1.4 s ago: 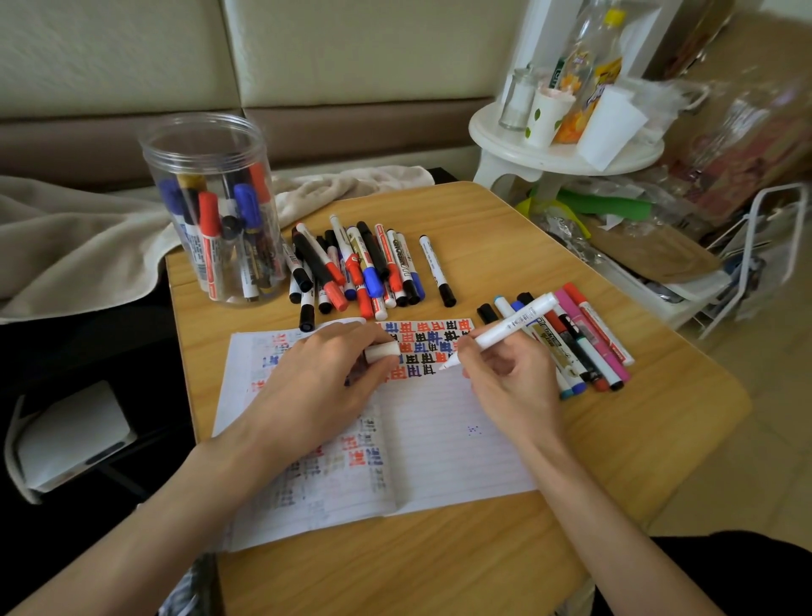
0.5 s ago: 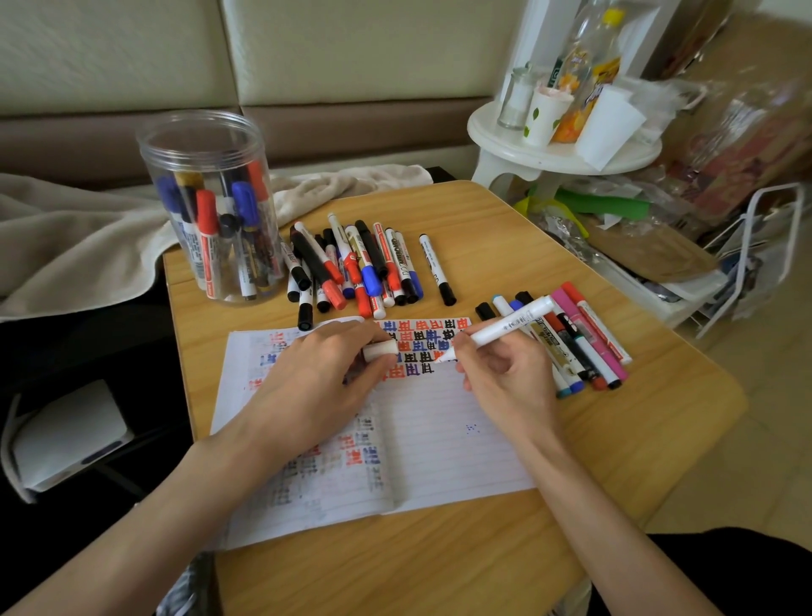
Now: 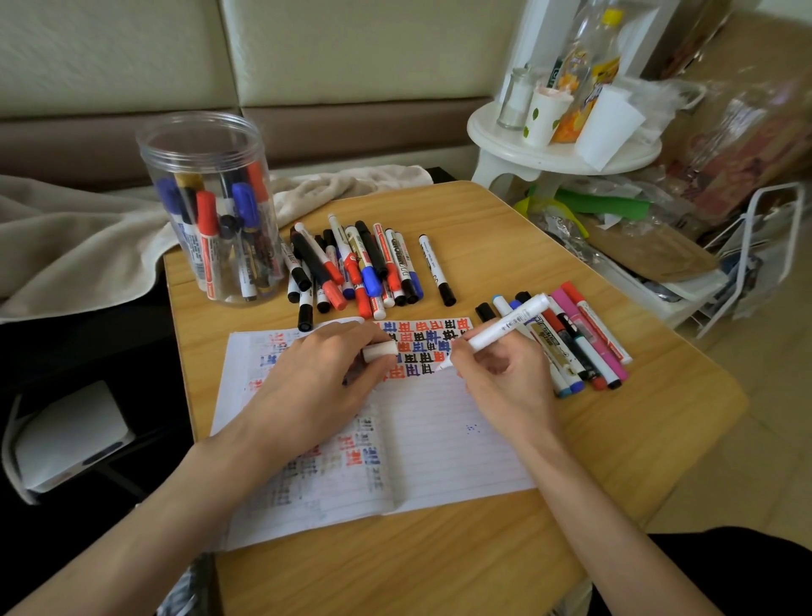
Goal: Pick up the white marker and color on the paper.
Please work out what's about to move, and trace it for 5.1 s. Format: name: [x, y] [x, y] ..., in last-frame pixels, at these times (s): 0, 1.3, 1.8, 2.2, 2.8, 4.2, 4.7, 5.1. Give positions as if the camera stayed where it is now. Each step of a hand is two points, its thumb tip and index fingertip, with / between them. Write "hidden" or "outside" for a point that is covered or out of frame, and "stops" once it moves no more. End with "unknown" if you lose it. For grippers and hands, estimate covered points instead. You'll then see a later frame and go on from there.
white marker with white cap: [496, 330] [502, 325] [490, 326] [452, 326] [434, 343] [554, 319] [561, 340] [561, 340]
whiteboard marker with black cap: [436, 268] [436, 268] [436, 268] [436, 268] [436, 268] [436, 268] [436, 267] [446, 252]
left hand: [394, 357]/[392, 349] [389, 354]/[398, 331] [399, 359]/[406, 330] [395, 343]/[401, 325] [378, 342]/[390, 322] [404, 327]/[418, 303] [376, 328]/[390, 305] [392, 308]/[403, 288]
right hand: [453, 345]/[455, 346] [458, 344]/[462, 346] [452, 330]/[451, 332] [469, 319]/[460, 315] [451, 353]/[446, 332] [503, 312]/[519, 302] [436, 292]/[457, 295] [458, 281]/[471, 286]

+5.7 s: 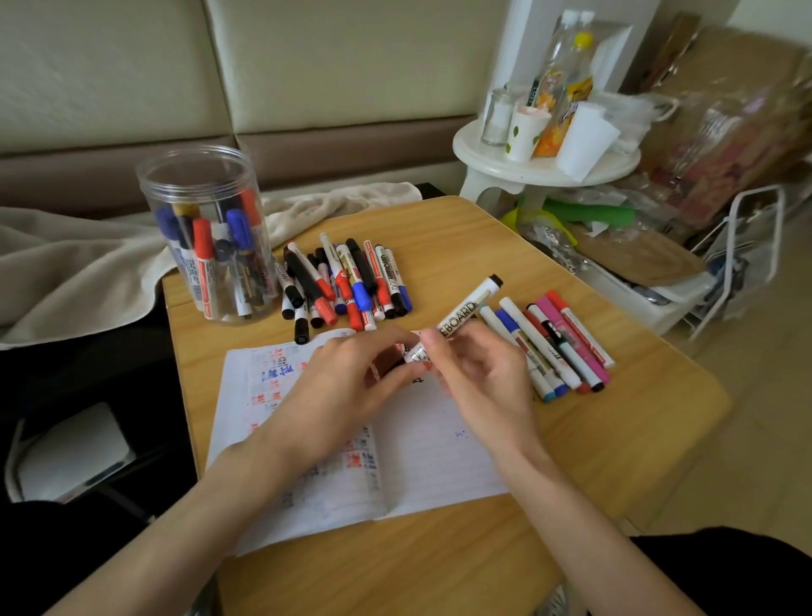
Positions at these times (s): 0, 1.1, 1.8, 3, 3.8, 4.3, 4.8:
whiteboard marker with black cap: [450, 323] [456, 329] [495, 333] [464, 346] [456, 350] [461, 348] [463, 350]
left hand: [425, 366]/[426, 342] [401, 347]/[389, 381] [385, 362]/[387, 353] [361, 413]/[368, 397] [365, 410]/[367, 396] stops
right hand: [428, 335]/[430, 352] [429, 329]/[424, 335] [457, 338]/[454, 345] [436, 349]/[438, 359] [427, 355]/[430, 361] [429, 356]/[433, 360] [434, 359]/[436, 361]

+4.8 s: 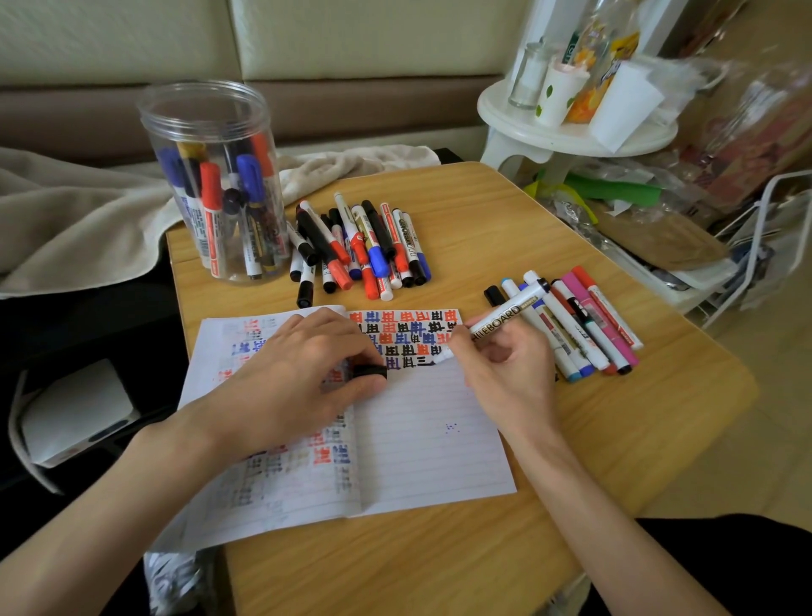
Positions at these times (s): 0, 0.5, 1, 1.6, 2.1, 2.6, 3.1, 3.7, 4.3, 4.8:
whiteboard marker with black cap: [491, 323] [486, 320] [485, 325] [487, 324] [492, 322] [496, 316] [454, 325] [440, 336] [439, 339] [393, 248]
left hand: [385, 375]/[383, 366] [386, 372]/[384, 362] [387, 372]/[385, 361] [387, 372]/[386, 362] [387, 372]/[387, 360] [390, 357]/[391, 331] [395, 347]/[394, 324] [389, 343]/[393, 320] [390, 332]/[400, 318] [365, 231]/[363, 212]
right hand: [455, 331]/[457, 334] [449, 326]/[452, 330] [447, 334]/[449, 338] [449, 331]/[453, 336] [454, 330]/[456, 330] [455, 322]/[454, 320] [429, 336]/[430, 325] [445, 350]/[441, 323] [438, 345]/[437, 327] [411, 298]/[427, 245]

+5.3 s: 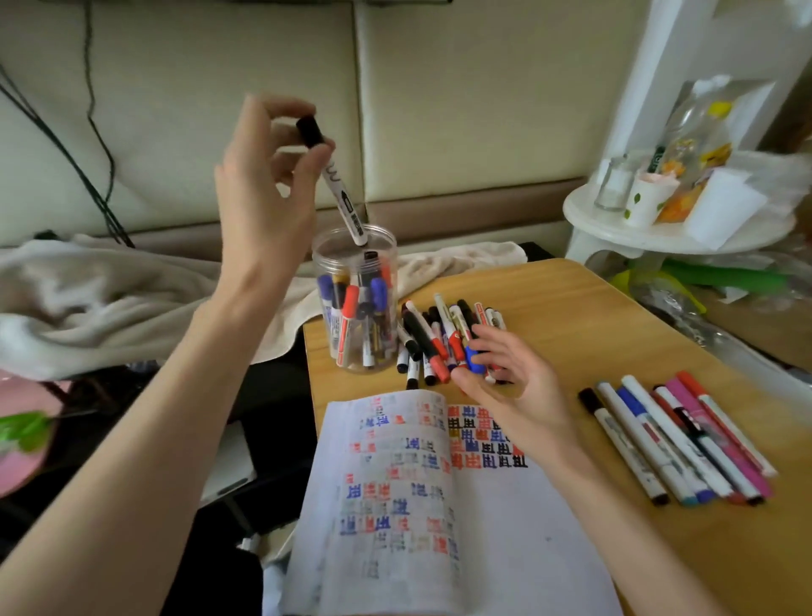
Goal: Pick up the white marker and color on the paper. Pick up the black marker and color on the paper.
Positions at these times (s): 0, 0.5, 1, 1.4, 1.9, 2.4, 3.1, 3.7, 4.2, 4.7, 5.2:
whiteboard marker with black cap: [334, 182] [357, 273] [368, 298] hidden hidden hidden hidden hidden hidden hidden hidden
whiteboard marker with black cap: [496, 325] [496, 325] [496, 325] [496, 325] [496, 325] [496, 325] [514, 349] [568, 416] [574, 414] [582, 424] [633, 411]
left hand: [320, 148]/[304, 117] [354, 233]/[357, 219] [378, 301]/[360, 237] [407, 308]/[395, 278] [468, 388]/[467, 360] [459, 389]/[463, 360] [511, 380]/[520, 391] [529, 447]/[531, 431] [521, 431]/[507, 463] [536, 447]/[537, 456] [479, 428]/[488, 426]
right hand: [454, 374]/[473, 323] [453, 371]/[468, 329] [450, 375]/[461, 338] [471, 376]/[481, 342] [498, 385]/[511, 354] [512, 388]/[522, 353] [527, 395]/[540, 379] [556, 412]/[542, 430] [565, 415]/[546, 425] [549, 418]/[540, 433] [589, 415]/[582, 419]

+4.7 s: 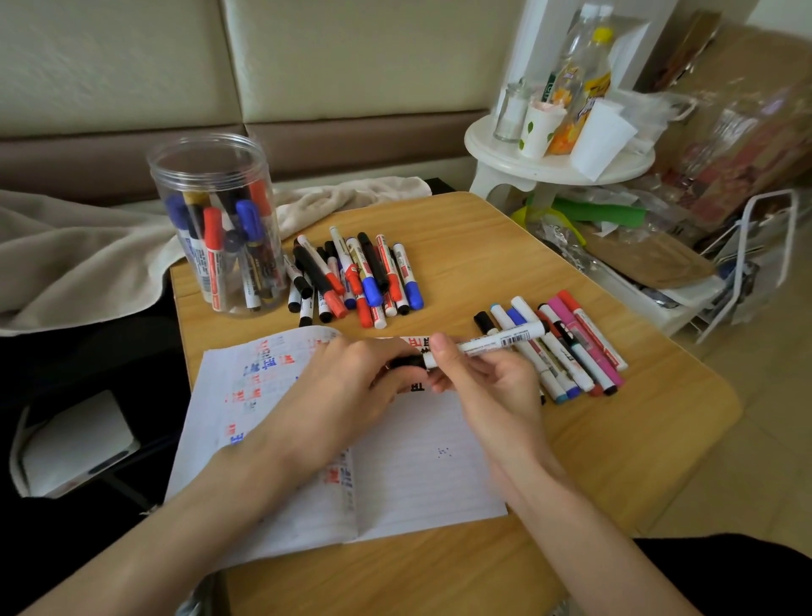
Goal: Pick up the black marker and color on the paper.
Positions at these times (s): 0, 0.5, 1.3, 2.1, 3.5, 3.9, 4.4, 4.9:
whiteboard marker with black cap: [477, 345] [524, 329] [491, 349] stops
left hand: [427, 367]/[429, 376] [372, 356]/[381, 353] [373, 377]/[377, 367] stops
right hand: [439, 338]/[432, 354] [478, 332]/[473, 338] [449, 354]/[450, 369] stops

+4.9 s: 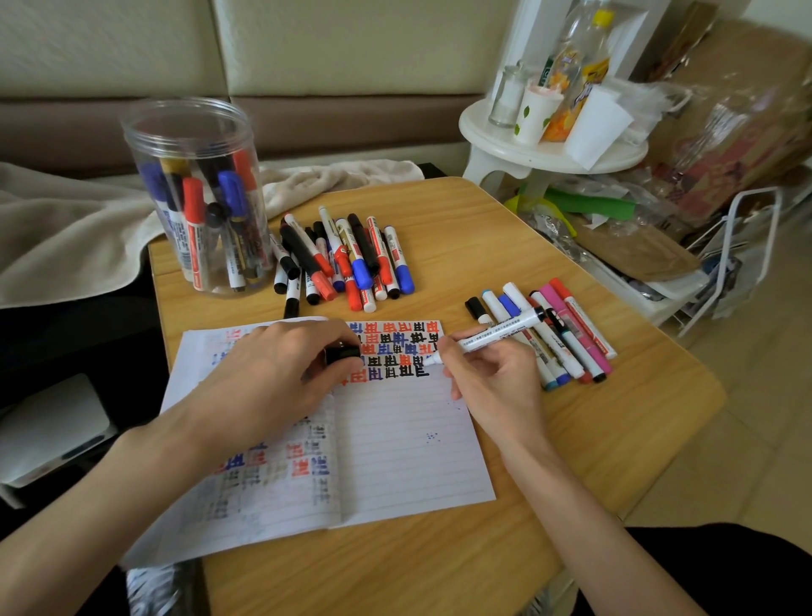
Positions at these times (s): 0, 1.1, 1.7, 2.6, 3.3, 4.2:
whiteboard marker with black cap: [485, 338] [486, 336] [492, 330] [425, 315] [407, 327] [393, 335]
left hand: [359, 361]/[364, 351] [359, 360]/[364, 353] [361, 362]/[376, 330] [362, 334]/[367, 309] [348, 328]/[352, 314] [335, 328]/[353, 319]
right hand: [443, 343]/[442, 352] [444, 344]/[444, 348] [444, 336]/[449, 327] [404, 319]/[399, 318] [417, 333]/[408, 322] [397, 345]/[391, 323]

